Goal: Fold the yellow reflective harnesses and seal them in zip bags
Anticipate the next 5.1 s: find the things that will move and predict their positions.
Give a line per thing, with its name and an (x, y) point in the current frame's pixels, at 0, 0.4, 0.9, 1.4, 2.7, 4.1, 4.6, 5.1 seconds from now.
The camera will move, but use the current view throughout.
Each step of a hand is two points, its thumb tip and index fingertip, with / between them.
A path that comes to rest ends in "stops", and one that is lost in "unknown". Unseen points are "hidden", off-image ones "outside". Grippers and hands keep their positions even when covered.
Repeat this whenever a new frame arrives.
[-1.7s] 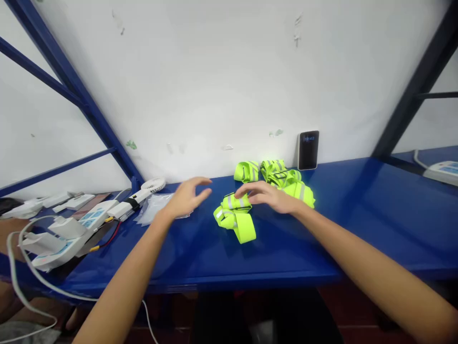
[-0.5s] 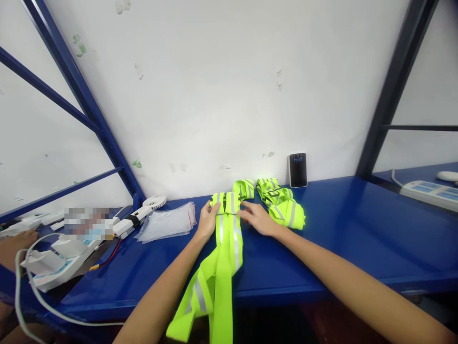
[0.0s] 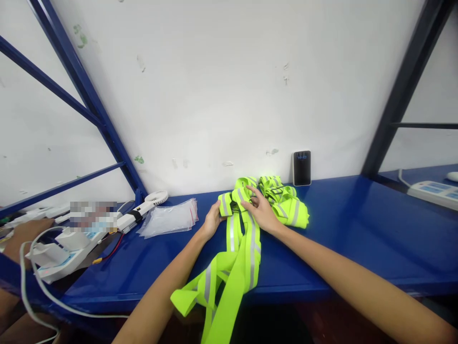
yellow reflective harness: (238, 239) (241, 247) (241, 250) (243, 257) stops
left hand: (220, 200)/(231, 196) (232, 208)/(229, 203) (228, 204)/(233, 206) (233, 210)/(234, 206) (241, 215)/(240, 208) (240, 208)/(241, 210) (243, 211)/(243, 209) (238, 208)/(244, 206)
right hand: (242, 203)/(243, 189) (247, 195)/(238, 202) (244, 203)/(242, 199) (239, 211)/(237, 203) (244, 213)/(241, 197) (243, 202)/(247, 191) (244, 204)/(244, 192) (246, 203)/(243, 192)

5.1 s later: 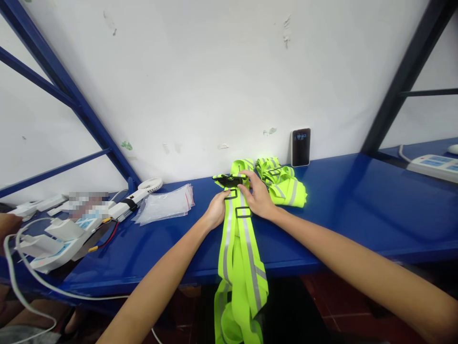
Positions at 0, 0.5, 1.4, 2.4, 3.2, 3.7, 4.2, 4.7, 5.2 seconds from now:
left hand: (233, 190)/(239, 188) (234, 191)/(240, 188) (237, 202)/(234, 193) (228, 189)/(234, 187) (232, 190)/(234, 190) (235, 193)/(237, 191) (243, 201)/(240, 192) (240, 201)/(241, 199) (238, 199)/(238, 192)
right hand: (241, 185)/(238, 174) (241, 187)/(233, 177) (243, 195)/(231, 194) (235, 193)/(233, 177) (236, 188)/(237, 172) (239, 184)/(241, 169) (239, 184)/(240, 170) (238, 189)/(242, 181) (241, 192)/(230, 185)

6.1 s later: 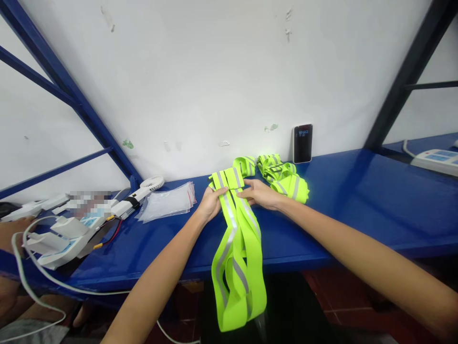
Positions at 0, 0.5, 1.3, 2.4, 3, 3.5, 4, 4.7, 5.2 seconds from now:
yellow reflective harness: (238, 231) (237, 224) (228, 221) (229, 205) (230, 208) (232, 211) (233, 204) (231, 197) (236, 189)
left hand: (231, 188)/(231, 180) (233, 187)/(235, 182) (231, 195)/(228, 182) (244, 203)/(244, 192) (239, 196)/(240, 191) (221, 185)/(234, 183) (226, 196)/(234, 186) (216, 179)/(232, 179) unknown
right hand: (235, 195)/(232, 185) (233, 199)/(235, 187) (239, 184)/(233, 180) (243, 188)/(239, 164) (241, 190)/(238, 174) (239, 198)/(235, 189) (237, 193)/(233, 177) (237, 188)/(237, 176) (244, 174)/(245, 168)

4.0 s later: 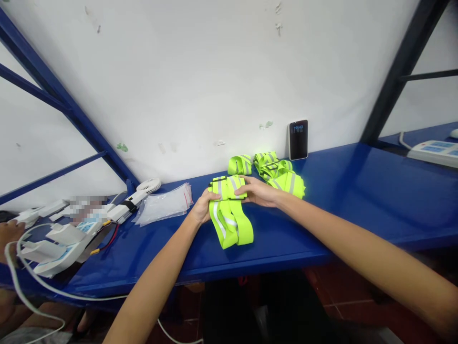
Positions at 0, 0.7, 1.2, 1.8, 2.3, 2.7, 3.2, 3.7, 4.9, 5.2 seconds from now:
yellow reflective harness: (229, 204) (227, 197) (231, 189) (232, 189) (233, 190) (234, 191) (234, 193) (233, 193) (229, 197) (232, 188)
left hand: (221, 196)/(230, 185) (212, 179)/(228, 179) unknown
right hand: (233, 193)/(228, 177) (232, 188)/(232, 175) (239, 173)/(240, 167) (240, 172)/(237, 168) (239, 175)/(240, 169) (239, 176)/(240, 169) (237, 182)/(239, 169) (234, 186)/(236, 171) (236, 199)/(222, 182) (236, 182)/(232, 176)

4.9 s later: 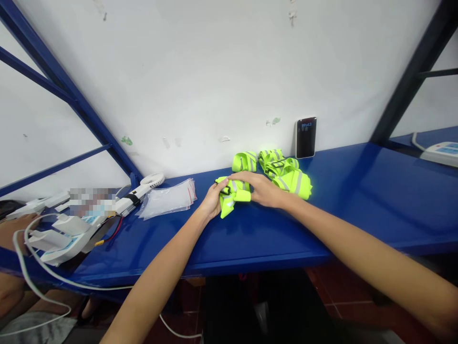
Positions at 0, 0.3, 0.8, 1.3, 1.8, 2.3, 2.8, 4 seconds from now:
yellow reflective harness: (233, 194) (236, 184) (239, 188) (239, 186) (242, 187) (241, 191) (233, 191) (240, 193)
left hand: (229, 179)/(232, 180) (218, 172)/(237, 176) (241, 187)/(239, 175) (233, 179)/(233, 173) (236, 182)/(233, 172) (235, 184)/(241, 176) (222, 184)/(228, 177) (237, 193)/(234, 181)
right hand: (240, 196)/(227, 178) (240, 179)/(237, 173) (243, 170)/(240, 177) (250, 167)/(247, 172) (246, 167)/(246, 168) (243, 173)/(241, 175) (232, 201)/(227, 175) (238, 195)/(233, 183)

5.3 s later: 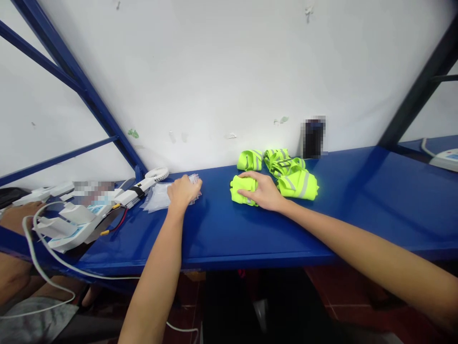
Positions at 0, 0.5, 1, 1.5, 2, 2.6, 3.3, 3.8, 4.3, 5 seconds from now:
yellow reflective harness: (245, 190) (247, 180) (247, 190) (252, 184) (251, 183) (254, 184) (253, 186) (252, 186) (252, 188) (243, 185)
clear zip bag: (176, 191) (218, 183) (216, 179) (222, 173) (218, 180) (220, 180) (220, 182) (220, 185) (223, 191) (222, 191)
left hand: (199, 178)/(193, 182) (234, 185)/(234, 194) (232, 177)/(233, 183) (238, 182)/(236, 186) (242, 193)/(242, 168) (253, 201)/(247, 170) (252, 204)/(249, 174) (247, 197)/(247, 172) (250, 200)/(253, 174) (238, 191)/(240, 173)
right hand: (240, 191)/(238, 176) (246, 172)/(244, 161) (241, 185)/(238, 174) (247, 178)/(249, 166) (247, 174)/(251, 163) (249, 175)/(252, 166) (250, 178)/(252, 167) (248, 176)/(252, 168) (253, 176)/(250, 170) (242, 182)/(238, 174)

